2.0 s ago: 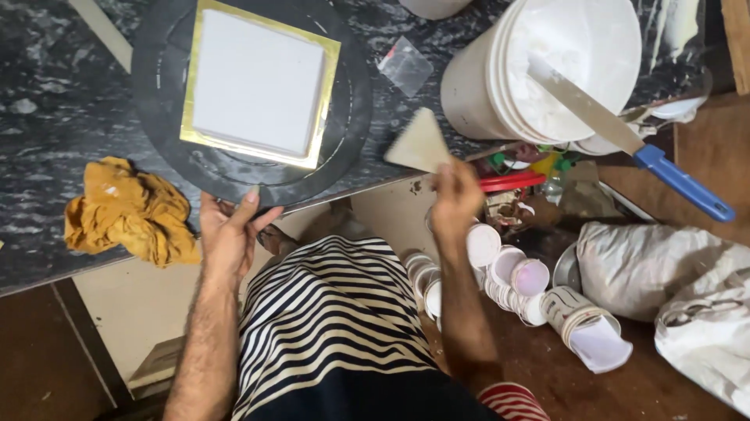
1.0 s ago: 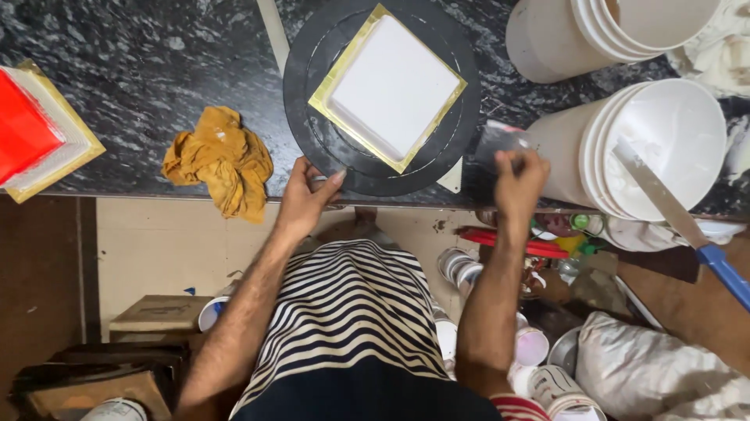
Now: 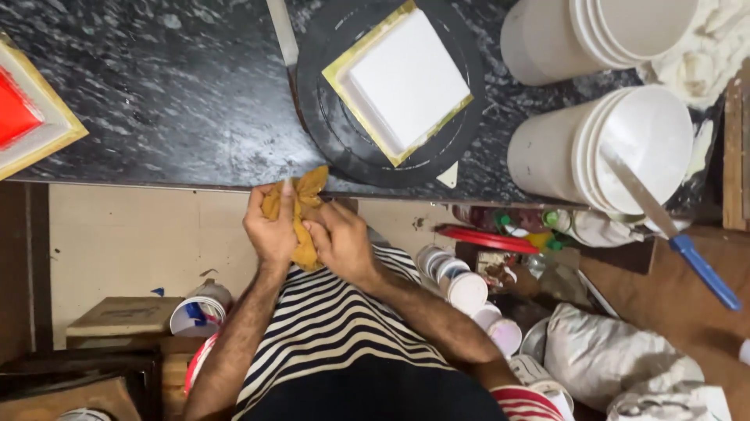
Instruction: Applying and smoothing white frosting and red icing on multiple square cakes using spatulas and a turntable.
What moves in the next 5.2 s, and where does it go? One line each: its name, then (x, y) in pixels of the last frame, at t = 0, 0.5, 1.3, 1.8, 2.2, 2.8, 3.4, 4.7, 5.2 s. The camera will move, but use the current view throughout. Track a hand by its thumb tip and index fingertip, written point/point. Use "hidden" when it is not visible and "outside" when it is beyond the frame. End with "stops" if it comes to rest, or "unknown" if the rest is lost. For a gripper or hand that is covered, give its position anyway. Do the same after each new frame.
clear plastic scraper sheet: (428, 210) (475, 183) (472, 131) (569, 165) (591, 189) (497, 113) (457, 174) (487, 115) (437, 171)
mustard yellow cloth: (298, 210) (236, 125) (242, 120) stops
left hand: (292, 186)/(286, 189) (224, 117)/(220, 119) (331, 145)/(331, 136) (299, 136)/(292, 126) (326, 149)/(321, 151) (338, 155)/(323, 139) (328, 150)/(305, 136) (342, 148)/(325, 130) (340, 146)/(325, 129)
right hand: (311, 221)/(319, 220) (479, 198)/(484, 193) (473, 138)/(471, 136) (566, 188)/(565, 190) (578, 228)/(580, 206) (490, 123)/(490, 121) (451, 189)/(452, 183) (482, 123)/(481, 122) (435, 187)/(437, 178)

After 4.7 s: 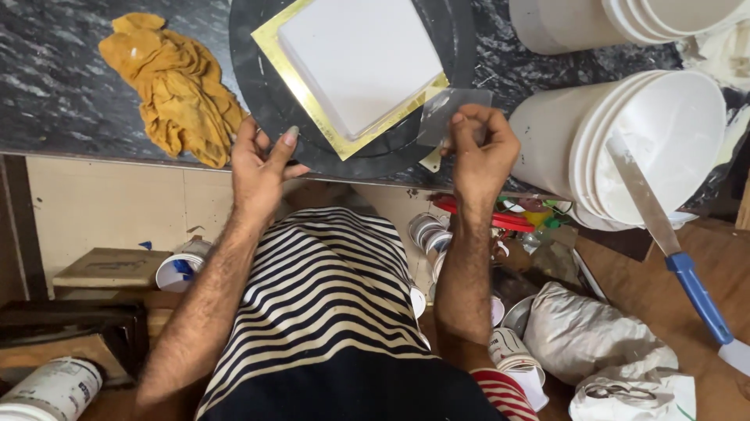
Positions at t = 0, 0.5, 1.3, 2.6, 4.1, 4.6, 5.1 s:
clear plastic scraper sheet: (452, 116) (384, 181) (497, 193) hidden (454, 183) (469, 153) (485, 119)
mustard yellow cloth: (173, 89) (173, 89) (173, 89) (173, 89) (189, 102) (266, 203) (171, 132)
left hand: (291, 134)/(275, 109) (290, 131)/(276, 107) (286, 132)/(281, 123) (277, 125)/(271, 114) (233, 112)/(158, 44) (280, 193)/(260, 157) (123, 114)/(129, 112)
right hand: (459, 114)/(459, 111) (396, 188)/(400, 177) (522, 201)/(527, 192) (620, 248)/(630, 242) (467, 200)/(463, 196) (295, 208)/(292, 200) (387, 222)/(379, 208)

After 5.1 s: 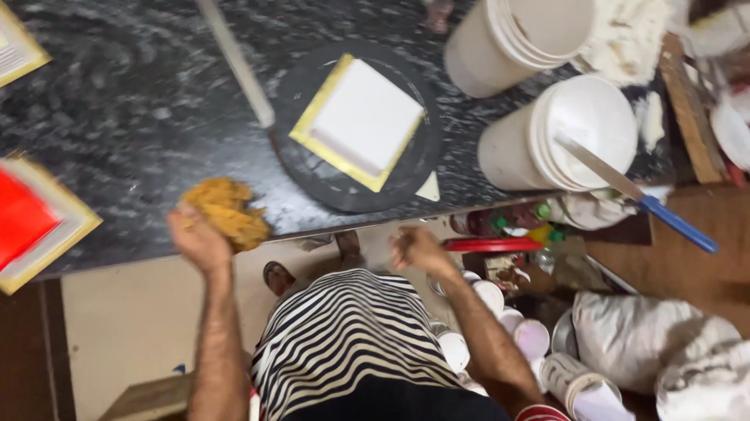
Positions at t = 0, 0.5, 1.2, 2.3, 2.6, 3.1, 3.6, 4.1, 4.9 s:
white triangular scraper: (429, 188) (429, 188) (423, 183) (460, 118) stops
clear plastic scraper sheet: (456, 150) (459, 120) (459, 120) hidden hidden hidden hidden hidden hidden
mustard yellow cloth: (226, 210) (248, 196) (246, 195) (259, 211) stops
blue-handled spatula: (633, 192) (633, 192) (633, 192) (653, 198) (687, 181) (700, 228) (547, 298) (609, 212) (602, 224)
white frosting bucket: (559, 136) (559, 136) (559, 136) (559, 136) (559, 136) (570, 172) (576, 180) (573, 143) (576, 133)
left hand: (190, 205)/(192, 206) (235, 184)/(226, 190) (241, 191)/(227, 189) unknown
right hand: (406, 244)/(395, 236) (478, 222)/(482, 207) (421, 197)/(444, 178) (661, 206)/(651, 186) (723, 226)/(704, 180) (693, 222)/(690, 178) (560, 290)/(556, 263) (619, 237)/(619, 195) (617, 226)/(601, 235)

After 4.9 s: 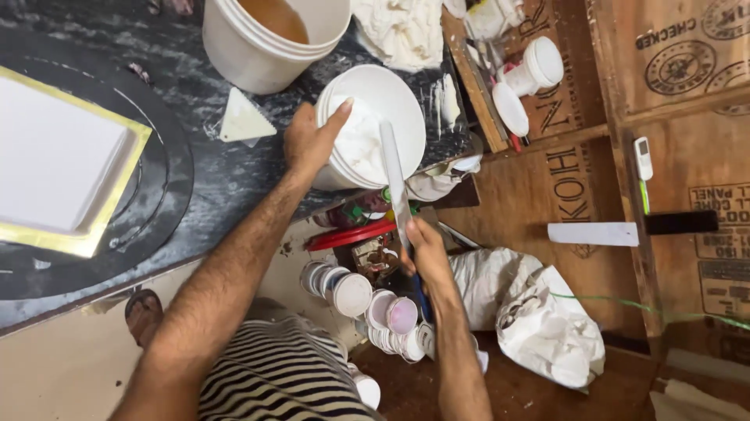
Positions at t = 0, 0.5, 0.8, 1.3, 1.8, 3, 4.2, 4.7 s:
blue-handled spatula: (403, 220) (467, 260) (413, 176) (431, 226) (377, 304) outside outside (236, 190)
white frosting bucket: (367, 129) (405, 115) (384, 117) (382, 131) stops
left hand: (346, 108)/(320, 128) (388, 104)/(362, 125) (369, 112)/(346, 130) (120, 316)/(115, 321) outside outside outside outside
right hand: (410, 223)/(399, 234) (467, 280)/(461, 263) (408, 209)/(419, 178) (430, 243)/(424, 231) (385, 301)/(378, 311) outside (206, 401)/(214, 394) (252, 206)/(254, 184)

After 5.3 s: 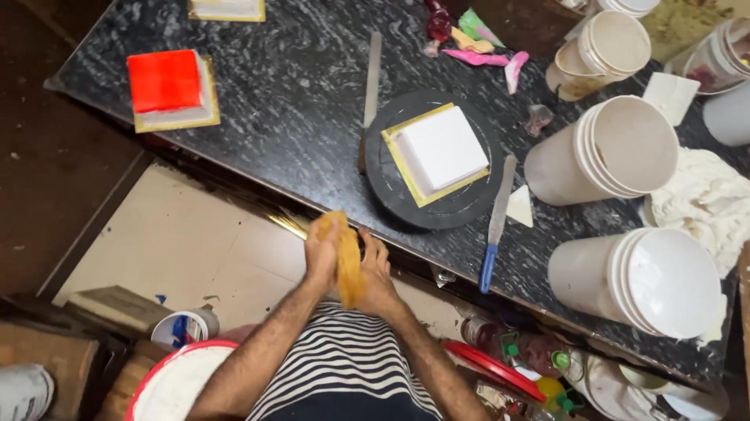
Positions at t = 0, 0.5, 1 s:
mustard yellow cloth: (342, 251) (357, 251) (351, 230)
left hand: (337, 220)/(337, 215) (375, 274)/(343, 228) (344, 222)/(352, 219)
right hand: (347, 292)/(357, 241) (350, 246)/(335, 252) (350, 227)/(345, 218)

